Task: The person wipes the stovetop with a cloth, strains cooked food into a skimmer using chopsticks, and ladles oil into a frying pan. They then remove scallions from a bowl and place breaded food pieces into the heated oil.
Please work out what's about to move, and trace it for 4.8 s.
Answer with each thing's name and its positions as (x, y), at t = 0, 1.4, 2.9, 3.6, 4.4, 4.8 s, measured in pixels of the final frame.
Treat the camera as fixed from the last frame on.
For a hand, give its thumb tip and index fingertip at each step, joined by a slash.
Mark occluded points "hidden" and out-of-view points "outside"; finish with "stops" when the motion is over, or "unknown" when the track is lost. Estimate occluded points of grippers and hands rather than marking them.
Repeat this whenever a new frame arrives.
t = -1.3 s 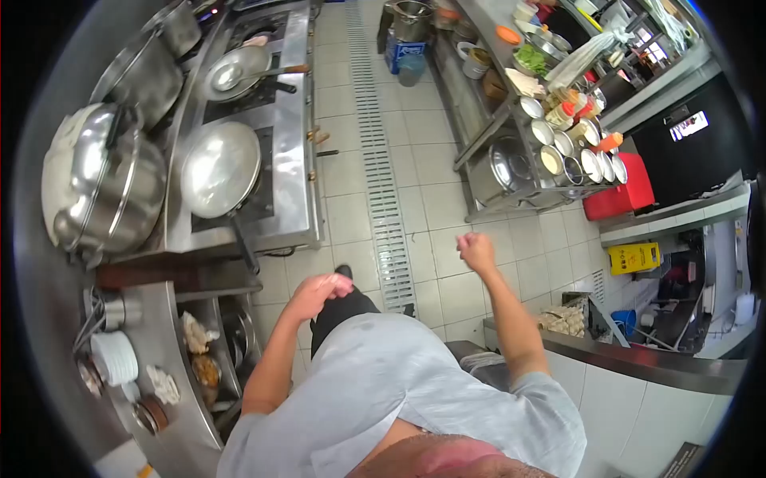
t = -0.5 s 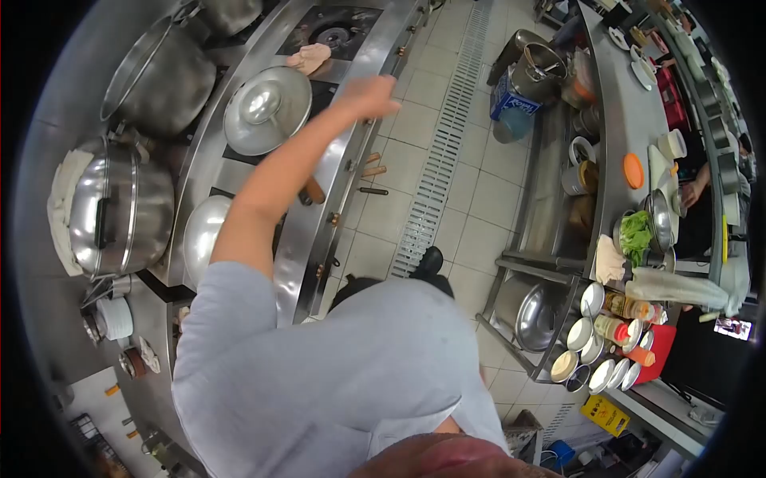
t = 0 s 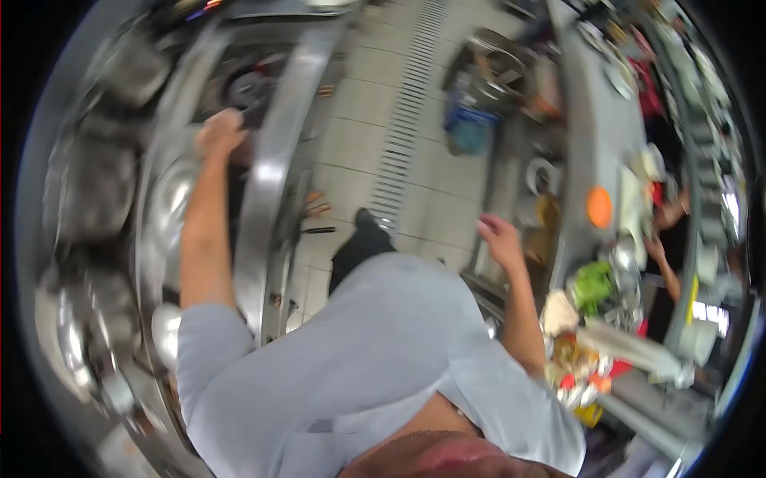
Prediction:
pink cloth: (224, 124) (308, 33) (184, 142) (311, 46) (272, 188) (272, 188)
left hand: (242, 129)/(236, 115) (353, 222)/(338, 222) (370, 306)/(364, 308) (331, 294)/(324, 293) (359, 165)/(344, 163) (404, 83)/(389, 80)
right hand: (480, 225)/(482, 222) (310, 47)/(307, 31) (194, 141)/(181, 145) (307, 55)/(304, 50) (440, 139)/(449, 144) (491, 124)/(493, 133)

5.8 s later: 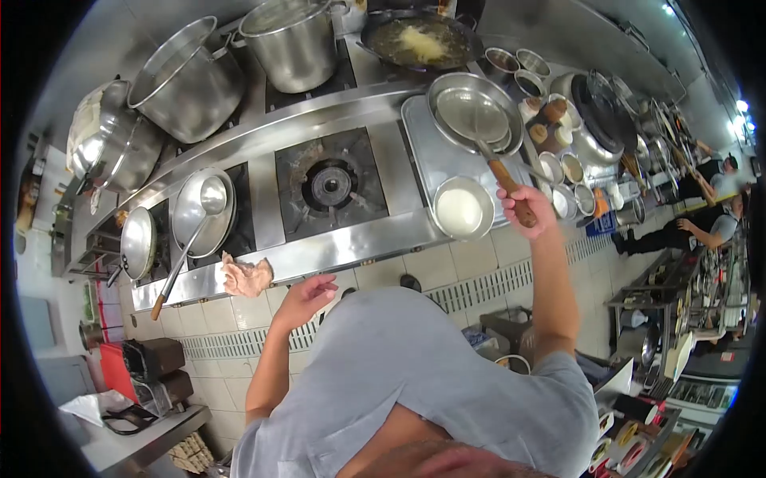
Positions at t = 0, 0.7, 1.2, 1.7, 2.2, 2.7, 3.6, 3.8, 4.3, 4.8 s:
mesh skimmer with wooden handle: (480, 134) (483, 36) (440, 44) (447, 35) (437, 38) (421, 35) (442, 45) (424, 48) stops
golden fried food pieces: (420, 43) (420, 43) (420, 43) (420, 43) (420, 43) (420, 43) (403, 39) (392, 36) (392, 37) (399, 34)
left hand: (331, 293)/(333, 278) (328, 288)/(329, 274) (320, 301)/(320, 290) (322, 295)/(322, 283) (323, 298)/(324, 286) (324, 300)/(325, 289) (318, 310)/(318, 299) stops
right hand: (515, 193)/(503, 184) (496, 98)/(494, 89) (463, 70)/(461, 70) (483, 82)/(478, 76) (500, 95)/(486, 76) (477, 94)/(472, 89) (464, 70)/(462, 70) (453, 65)/(450, 65) (471, 61)/(458, 67) (446, 62)/(441, 63)

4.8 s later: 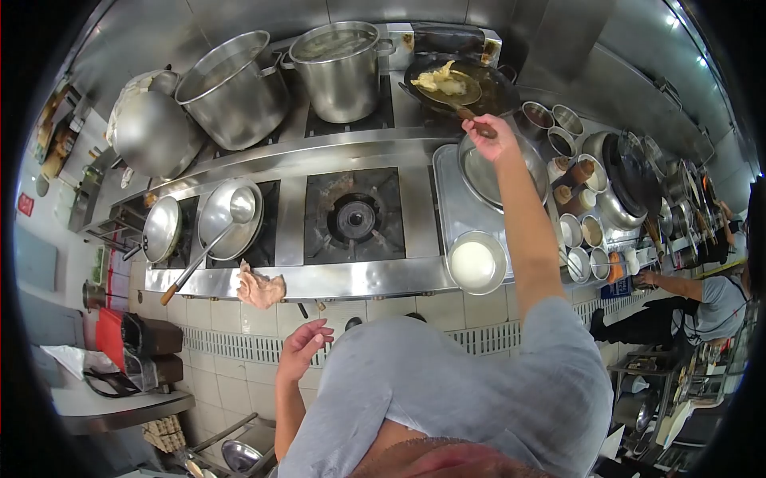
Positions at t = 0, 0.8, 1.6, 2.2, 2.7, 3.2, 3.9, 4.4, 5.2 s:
mesh skimmer with wooden handle: (458, 99) (476, 102) (470, 101) (507, 130) (494, 120) (472, 106) (479, 98) (512, 103) (524, 192)
long wooden chopstick: hidden hidden (483, 449) (465, 441) (489, 451) (523, 457) (660, 313) (664, 216) (590, 138)
golden fried food pieces: (439, 81) (515, 100) (507, 132) (544, 152) (541, 145) (505, 123) (520, 104) (539, 99) (536, 175)
left hand: (321, 336)/(325, 323) (452, 114)/(468, 141) (454, 93)/(465, 105) (486, 118)/(491, 127) (474, 125)/(481, 133) (448, 115)/(461, 126) (461, 110)/(468, 120) (480, 129)/(488, 135) (498, 246)/(503, 246)
right hand: (479, 117)/(475, 118) (487, 194)/(478, 188) (463, 456)/(465, 457) (462, 444)/(458, 448) (487, 454)/(487, 455) (549, 454)/(545, 454) (693, 333)/(685, 335) (682, 225)/(680, 222) (582, 131)/(580, 137)

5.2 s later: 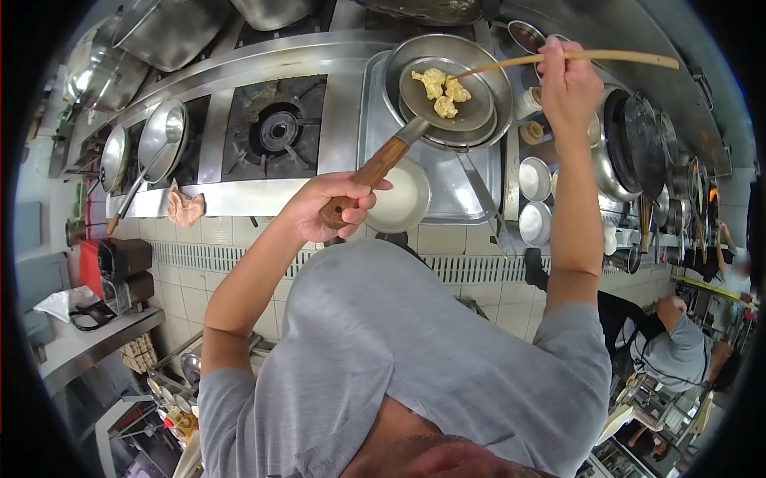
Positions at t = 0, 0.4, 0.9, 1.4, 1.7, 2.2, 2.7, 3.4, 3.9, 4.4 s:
mesh skimmer with wooden handle: (430, 115) (421, 111) (414, 109) stops
long wooden chopstick: (563, 56) (496, 23) (486, 14) outside (493, 10) (472, 26) (475, 17) (515, 5) (516, 14) (461, 30)
golden fried food pieces: (440, 91) (433, 86) (426, 82) (429, 83) (425, 83) (425, 82) (423, 86) stops
right hand: (548, 42)/(547, 52) (477, 17)/(487, 25) (470, 9)/(479, 16) outside (475, 4)/(485, 16) (456, 24)/(468, 32) (454, 19)/(468, 34) outside/(504, 7) (495, 3)/(504, 22) (439, 28)/(452, 38)

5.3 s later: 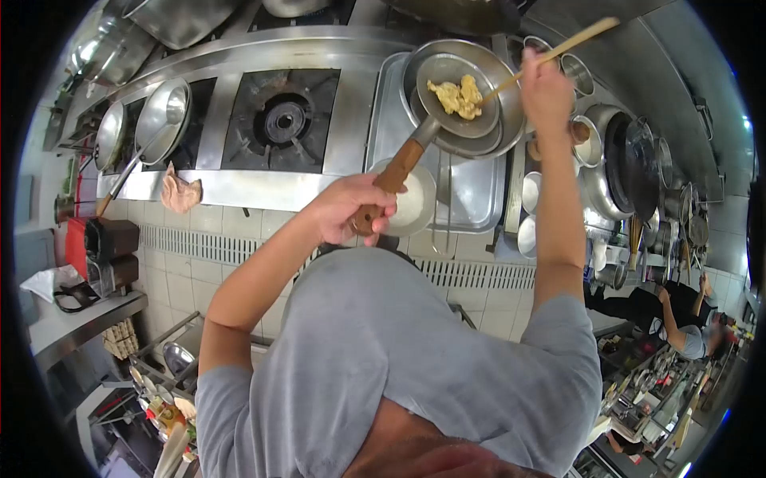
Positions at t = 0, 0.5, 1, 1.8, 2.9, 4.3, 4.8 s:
long wooden chopstick: (545, 57) (564, 47) (581, 51) (564, 38) (575, 52) (560, 73) (549, 69)
right hand: (524, 48)/(533, 63) (542, 37)/(550, 51) (569, 38)/(570, 53) (542, 29)/(546, 42) (560, 38)/(559, 54) (537, 65)/(537, 75) (525, 67)/(528, 77)

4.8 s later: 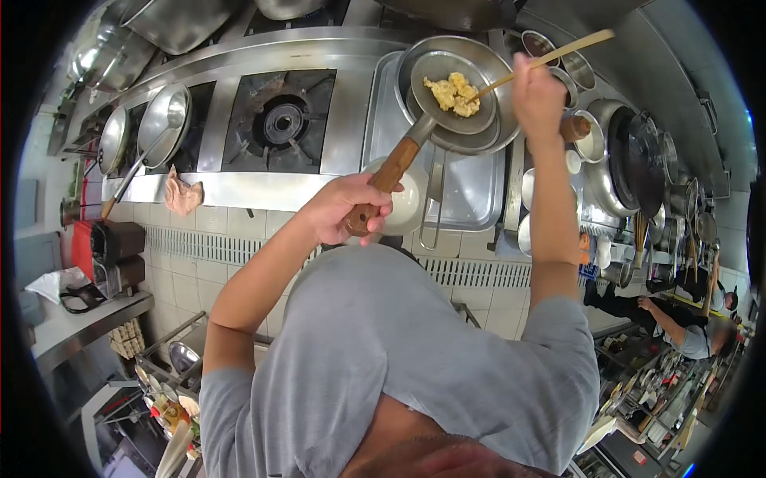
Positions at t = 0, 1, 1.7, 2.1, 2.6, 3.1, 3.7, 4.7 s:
long wooden chopstick: (541, 61) (558, 82) (546, 106) (537, 89) (478, 197) (556, 164) (489, 127) (513, 102)
right hand: (516, 60)/(521, 70) (533, 69)/(533, 75) (513, 93)/(515, 95) (507, 86)/(509, 89) (465, 174)/(479, 174) (532, 133)/(534, 151) (481, 120)/(492, 128) (496, 87)/(496, 104)

